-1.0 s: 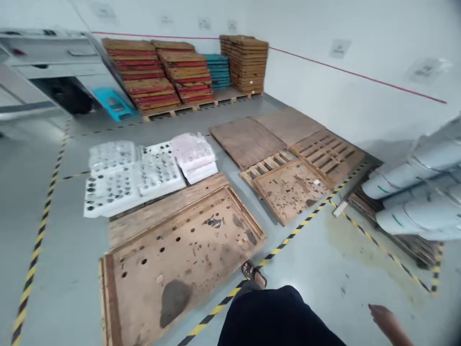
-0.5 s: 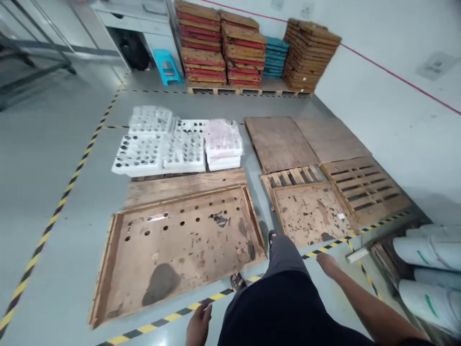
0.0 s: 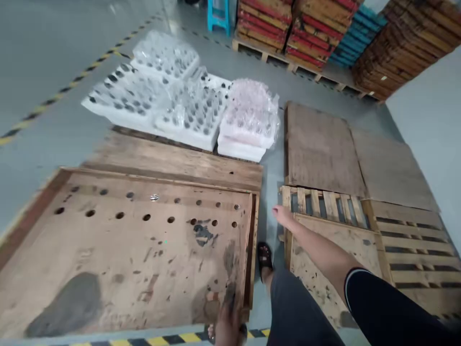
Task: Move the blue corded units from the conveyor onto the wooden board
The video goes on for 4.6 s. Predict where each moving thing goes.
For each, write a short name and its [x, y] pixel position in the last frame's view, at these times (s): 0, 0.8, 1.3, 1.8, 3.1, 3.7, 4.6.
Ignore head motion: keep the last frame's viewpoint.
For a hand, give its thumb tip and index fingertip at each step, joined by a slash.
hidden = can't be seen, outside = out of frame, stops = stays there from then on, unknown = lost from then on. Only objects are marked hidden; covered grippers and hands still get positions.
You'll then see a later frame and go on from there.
left hand: [233, 306]/[233, 301] [203, 258]/[181, 271] [202, 259]/[181, 272] stops
right hand: [273, 211]/[269, 212] [240, 191]/[241, 188] [242, 188]/[245, 188] [242, 196]/[245, 192] [236, 192]/[238, 191] stops

